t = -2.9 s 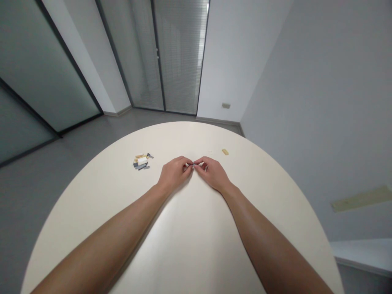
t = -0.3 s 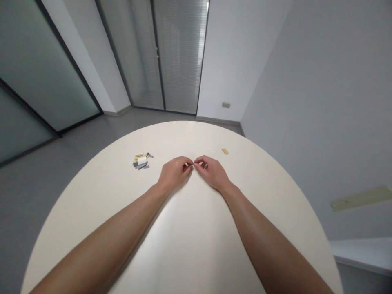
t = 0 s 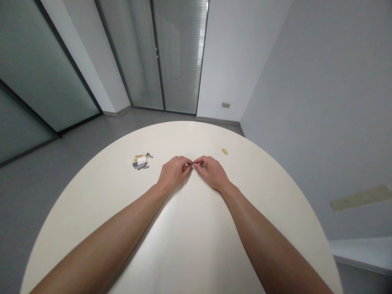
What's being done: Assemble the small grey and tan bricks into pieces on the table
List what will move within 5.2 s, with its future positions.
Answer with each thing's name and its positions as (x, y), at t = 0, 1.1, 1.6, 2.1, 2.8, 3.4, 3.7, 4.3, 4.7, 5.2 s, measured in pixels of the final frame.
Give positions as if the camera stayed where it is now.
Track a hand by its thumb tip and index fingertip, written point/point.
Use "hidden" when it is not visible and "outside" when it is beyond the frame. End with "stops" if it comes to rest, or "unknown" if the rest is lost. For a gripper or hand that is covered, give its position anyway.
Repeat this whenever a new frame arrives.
long grey brick piece: (194, 163) (198, 165) (197, 156) (201, 154) (204, 153) stops
left hand: (190, 166)/(192, 165) (191, 167)/(194, 163) (190, 167)/(193, 165) (191, 167)/(193, 165) (191, 167)/(193, 165) (191, 167)/(193, 165) (190, 167)/(193, 165) (190, 167)/(193, 165) (185, 165)/(187, 161) (176, 162)/(165, 154)
right hand: (196, 165)/(194, 164) (196, 166)/(192, 164) (194, 168)/(196, 155) (195, 167)/(200, 153) (198, 165)/(206, 152) unknown

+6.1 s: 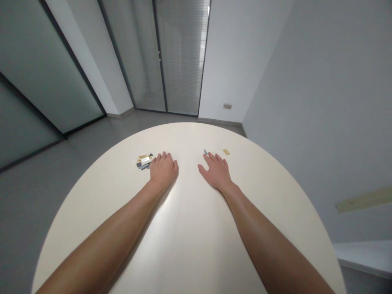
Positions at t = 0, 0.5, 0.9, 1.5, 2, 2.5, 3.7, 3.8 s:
left hand: (174, 160)/(170, 160) (172, 161)/(176, 162) (184, 165)/(190, 162) (194, 163)/(197, 161) (194, 162)/(196, 161) (193, 161)/(195, 159) (194, 161)/(193, 164) (194, 162)/(193, 164)
right hand: (200, 165)/(204, 156) (200, 165)/(204, 156) (201, 165)/(204, 154) (196, 164)/(196, 164) stops

